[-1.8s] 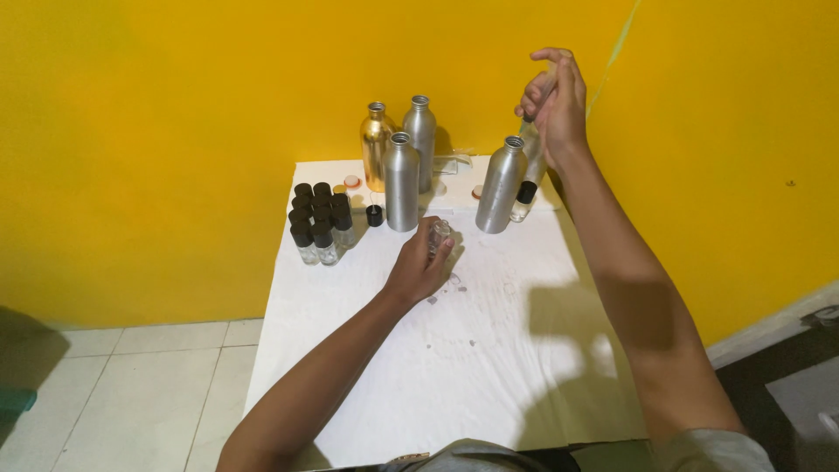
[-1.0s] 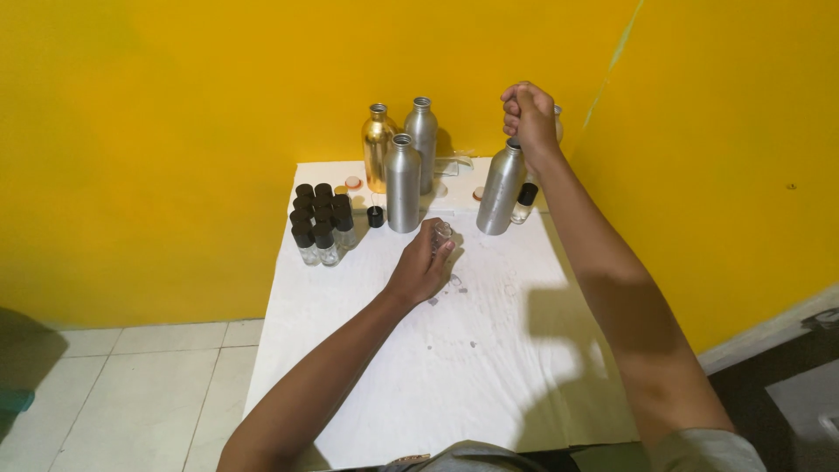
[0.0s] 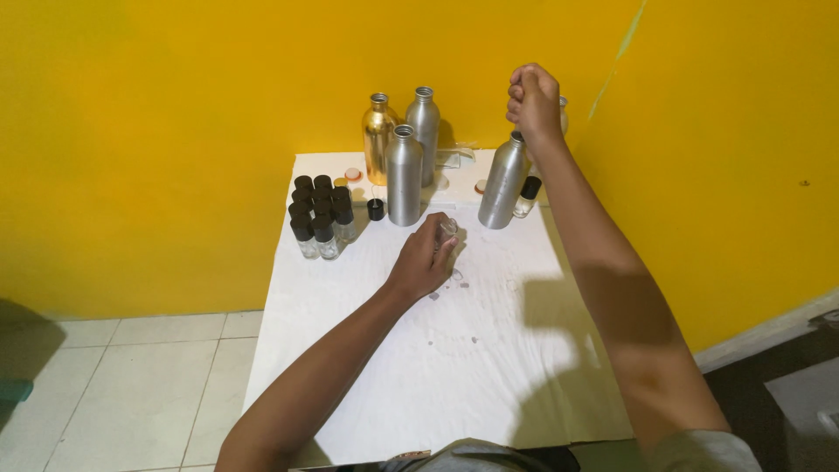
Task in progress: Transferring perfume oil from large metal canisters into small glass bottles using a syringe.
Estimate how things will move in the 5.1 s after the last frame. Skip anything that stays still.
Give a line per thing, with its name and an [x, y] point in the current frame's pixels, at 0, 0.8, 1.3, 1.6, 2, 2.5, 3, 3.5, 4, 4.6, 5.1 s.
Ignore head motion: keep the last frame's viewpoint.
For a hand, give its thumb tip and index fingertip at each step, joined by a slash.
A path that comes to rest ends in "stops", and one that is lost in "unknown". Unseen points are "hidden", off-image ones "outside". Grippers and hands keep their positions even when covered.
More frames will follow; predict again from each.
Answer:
clear plastic syringe with green needle hub: [526, 102] [538, 93] [540, 89] [560, 70] [542, 131] [521, 165] [515, 170] [505, 177] stops
right hand: [525, 73]/[512, 82] [549, 57]/[531, 71] [545, 56]/[532, 67] [588, 36]/[565, 24] [613, 94]/[557, 142] [574, 129]/[543, 169] [559, 134]/[533, 173] [543, 138]/[521, 178] stops

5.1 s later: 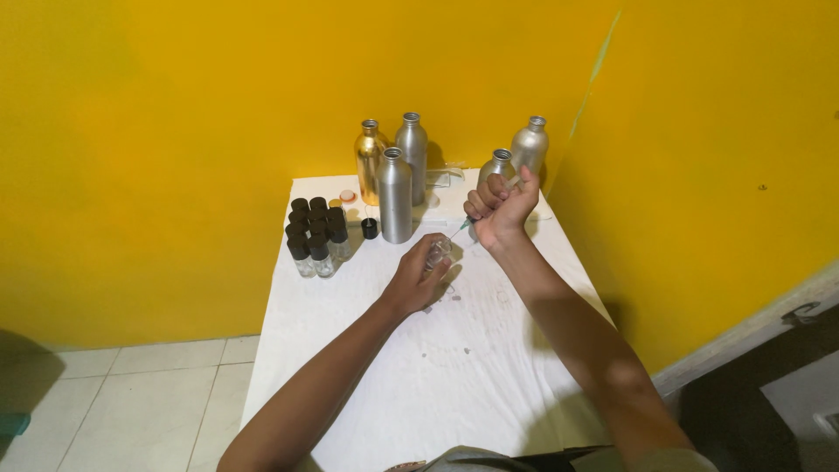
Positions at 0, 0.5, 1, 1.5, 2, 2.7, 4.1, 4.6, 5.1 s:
clear plastic syringe with green needle hub: [494, 197] [550, 123] [530, 120] [509, 128] [505, 132] [504, 130] [561, 94] [508, 188] [505, 194]
right hand: [529, 166]/[511, 199] [593, 102]/[558, 114] [543, 91]/[524, 94] [516, 100]/[495, 103] [509, 100]/[490, 114] [504, 96]/[490, 112] [602, 73]/[554, 68] [555, 150]/[528, 198] [548, 160]/[524, 200]

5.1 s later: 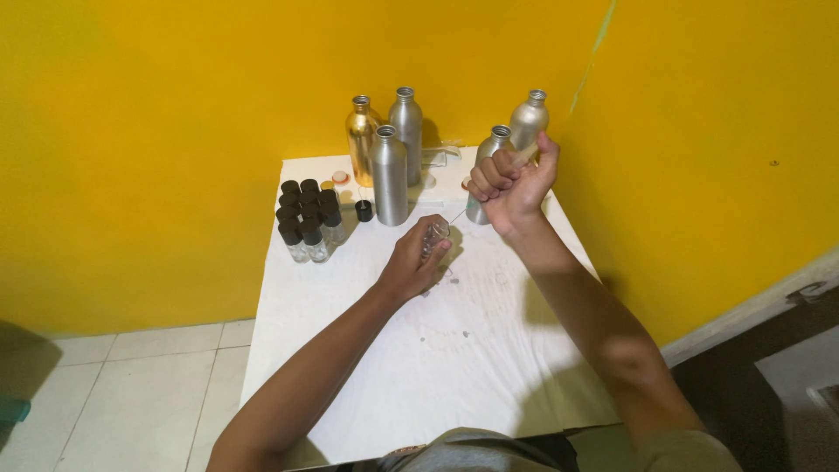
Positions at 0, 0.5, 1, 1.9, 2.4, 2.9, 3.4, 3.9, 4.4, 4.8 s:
clear plastic syringe with green needle hub: [503, 170] [493, 180] [494, 181] [493, 185] [506, 164] [589, 112] [542, 68] [508, 103] stops
right hand: [548, 134]/[523, 177] [524, 134]/[507, 179] [529, 144]/[512, 182] [522, 149]/[512, 183] [549, 132]/[529, 167] [643, 106]/[610, 113] [565, 37]/[537, 52] [516, 75]/[501, 78] [509, 77]/[490, 87] [514, 77]/[495, 89]

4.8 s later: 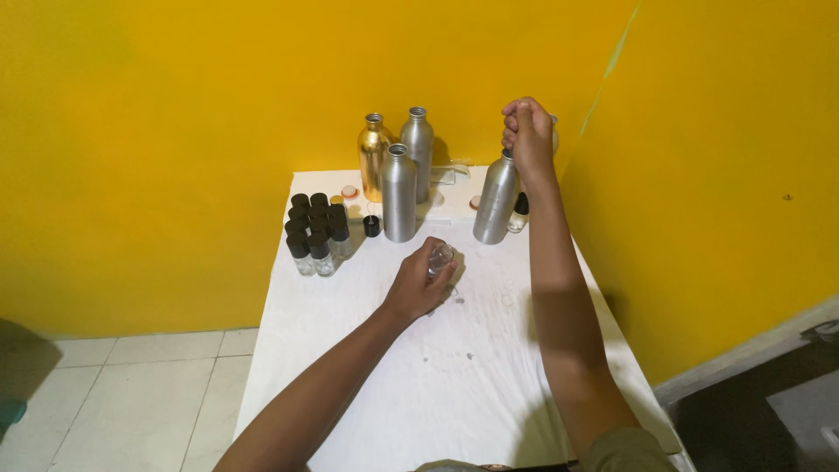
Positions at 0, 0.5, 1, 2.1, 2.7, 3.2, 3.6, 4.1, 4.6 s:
clear plastic syringe with green needle hub: [516, 130] [517, 127] [510, 129] [512, 126] [508, 129] [527, 125] [550, 115] [553, 124] [511, 184]
left hand: [454, 264]/[447, 254] [456, 269]/[449, 257] [457, 275]/[454, 262] [451, 277]/[452, 264] [449, 280]/[454, 263] [453, 280]/[453, 267] [451, 278]/[451, 264] [453, 265]/[452, 251] [455, 262]/[454, 249]
right hand: [526, 103]/[506, 114] [522, 103]/[503, 114] [518, 103]/[499, 114] [519, 102]/[498, 114] [511, 93]/[492, 100] [532, 99]/[522, 101] [567, 84]/[560, 68] [615, 89]/[565, 126] [560, 144]/[531, 185]

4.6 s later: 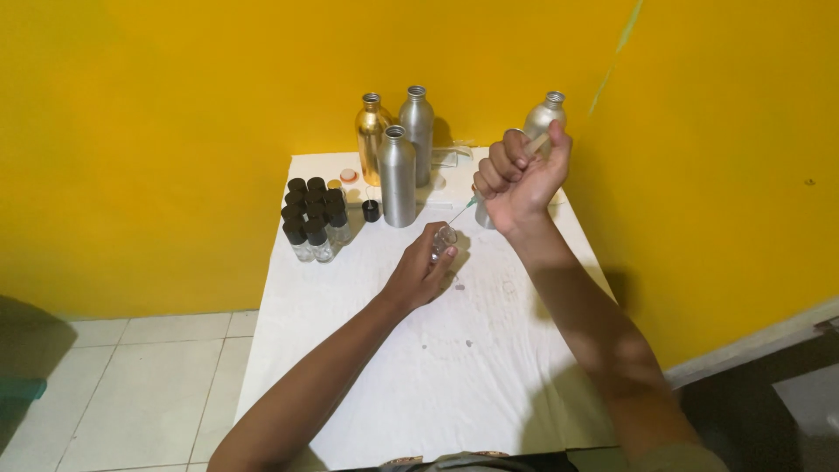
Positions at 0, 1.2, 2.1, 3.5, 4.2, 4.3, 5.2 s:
clear plastic syringe with green needle hub: [510, 165] [493, 178] [492, 173] [533, 95] [522, 110] [522, 111] [514, 111]
left hand: [453, 247]/[452, 233] [447, 241]/[444, 224] stops
right hand: [562, 123]/[531, 166] [531, 142]/[511, 175] [530, 138]/[511, 169] [549, 60]/[530, 63] [530, 79]/[506, 88] [529, 83]/[505, 93] [521, 77]/[502, 94]

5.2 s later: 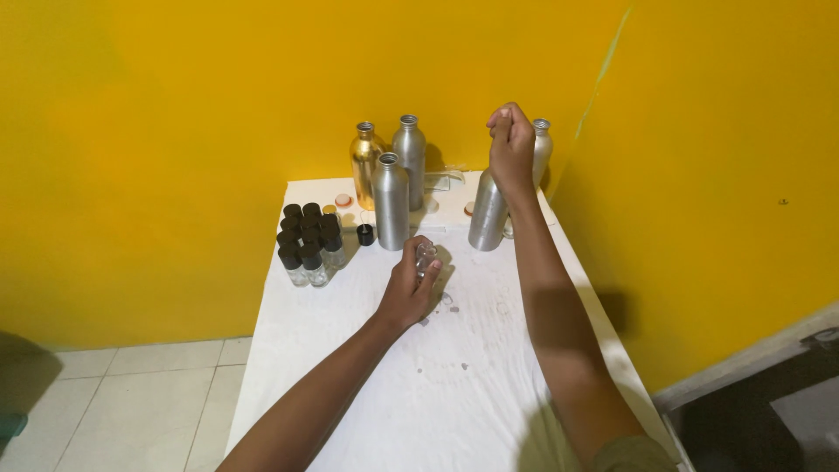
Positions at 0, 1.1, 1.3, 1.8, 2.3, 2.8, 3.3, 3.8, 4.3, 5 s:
clear plastic syringe with green needle hub: [499, 139] [504, 131] [517, 126] [538, 114] [539, 198] [505, 210] [499, 214] stops
left hand: [435, 260]/[431, 247] [435, 261]/[430, 246] [437, 263]/[430, 247] [436, 266]/[432, 246] [442, 267]/[438, 251] [443, 268]/[440, 254] [445, 270]/[444, 255] [442, 268]/[445, 256] [446, 274]/[445, 253] [451, 274]/[442, 256]
right hand: [505, 108]/[487, 123] [514, 105]/[497, 117] [530, 96]/[513, 105] [556, 90]/[534, 86] [627, 181]/[558, 213] [559, 176]/[528, 215] [544, 179]/[521, 216] [535, 179]/[518, 214] [529, 179]/[517, 212] [528, 179]/[517, 211]

